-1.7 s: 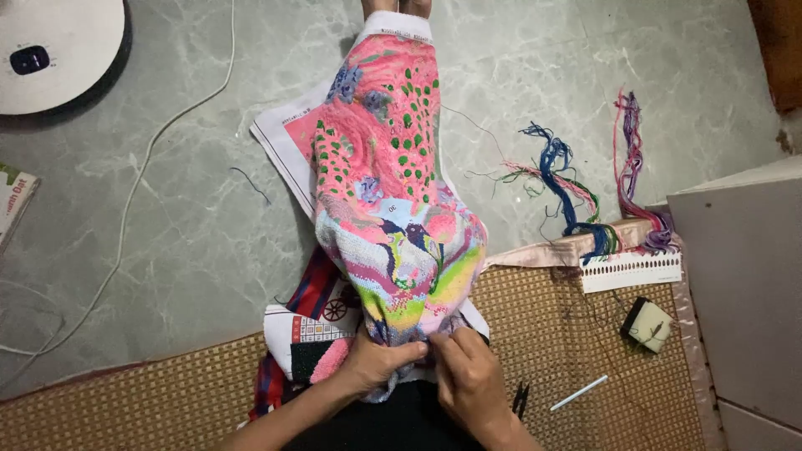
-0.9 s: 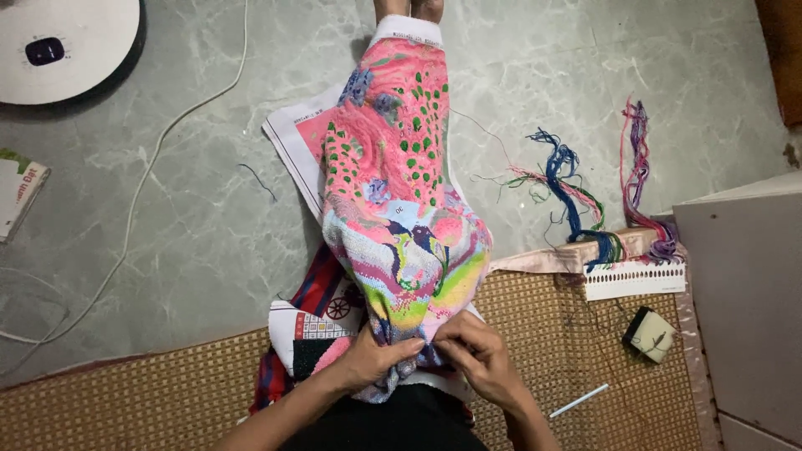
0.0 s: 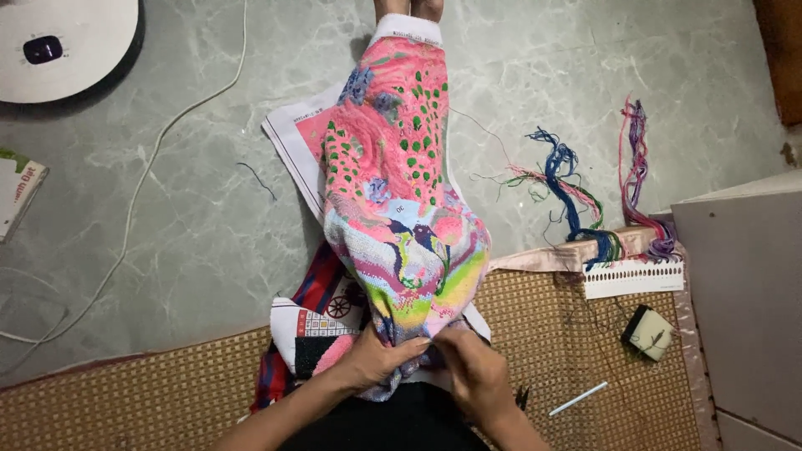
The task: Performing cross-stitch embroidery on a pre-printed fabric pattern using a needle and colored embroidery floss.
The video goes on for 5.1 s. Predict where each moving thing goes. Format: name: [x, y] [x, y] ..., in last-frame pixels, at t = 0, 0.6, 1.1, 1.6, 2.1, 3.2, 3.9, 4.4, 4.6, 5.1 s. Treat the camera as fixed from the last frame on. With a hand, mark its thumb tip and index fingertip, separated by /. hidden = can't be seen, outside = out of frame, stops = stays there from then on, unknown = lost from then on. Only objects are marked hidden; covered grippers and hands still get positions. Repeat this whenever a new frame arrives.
needle with dark blue floss: [432, 340] [485, 303] [452, 325] [426, 343] [425, 345] [429, 339] [430, 338] [430, 337] [429, 335] [442, 342]
right hand: [444, 354]/[437, 336] [522, 277]/[520, 283] unknown

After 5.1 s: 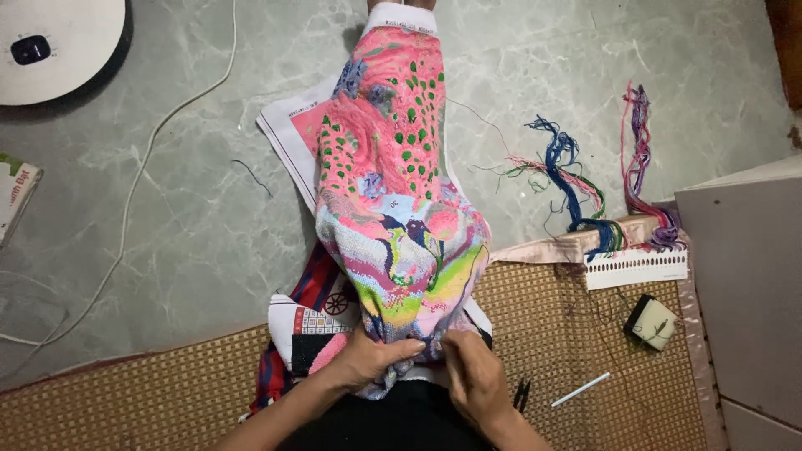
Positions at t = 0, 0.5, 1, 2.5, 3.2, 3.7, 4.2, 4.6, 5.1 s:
needle with dark blue floss: [440, 338] [431, 338] [428, 332] [431, 338] [421, 363] [424, 356] [427, 349] stops
right hand: [446, 352]/[442, 339] [443, 358]/[434, 338] [434, 349]/[431, 330] [440, 342]/[438, 343] [417, 383]/[419, 377] unknown

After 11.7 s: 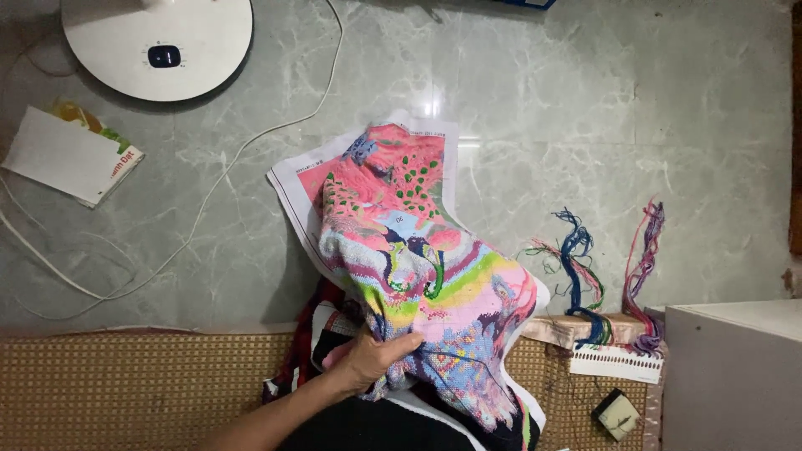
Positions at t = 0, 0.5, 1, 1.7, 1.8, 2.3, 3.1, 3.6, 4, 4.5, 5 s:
needle with dark blue floss: hidden hidden [596, 450] [438, 335] [511, 288] [482, 303] [440, 324] [428, 341] stops
left hand: [415, 345]/[421, 330] [415, 359]/[423, 327] [418, 354]/[420, 330] [416, 361]/[423, 323] [414, 366]/[420, 332] [414, 364]/[416, 326] [413, 355]/[416, 334] stops

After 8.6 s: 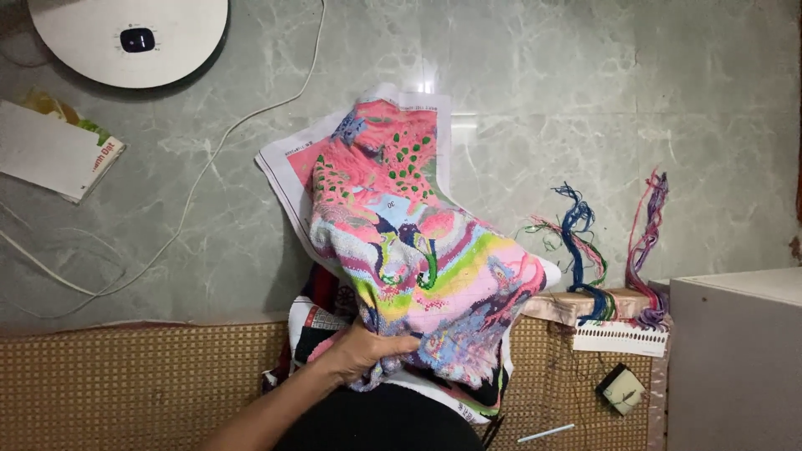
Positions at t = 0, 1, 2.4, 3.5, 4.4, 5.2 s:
right hand: [764, 423]/[733, 412] [430, 344]/[426, 330] [432, 348]/[428, 332] [433, 336]/[427, 331] stops

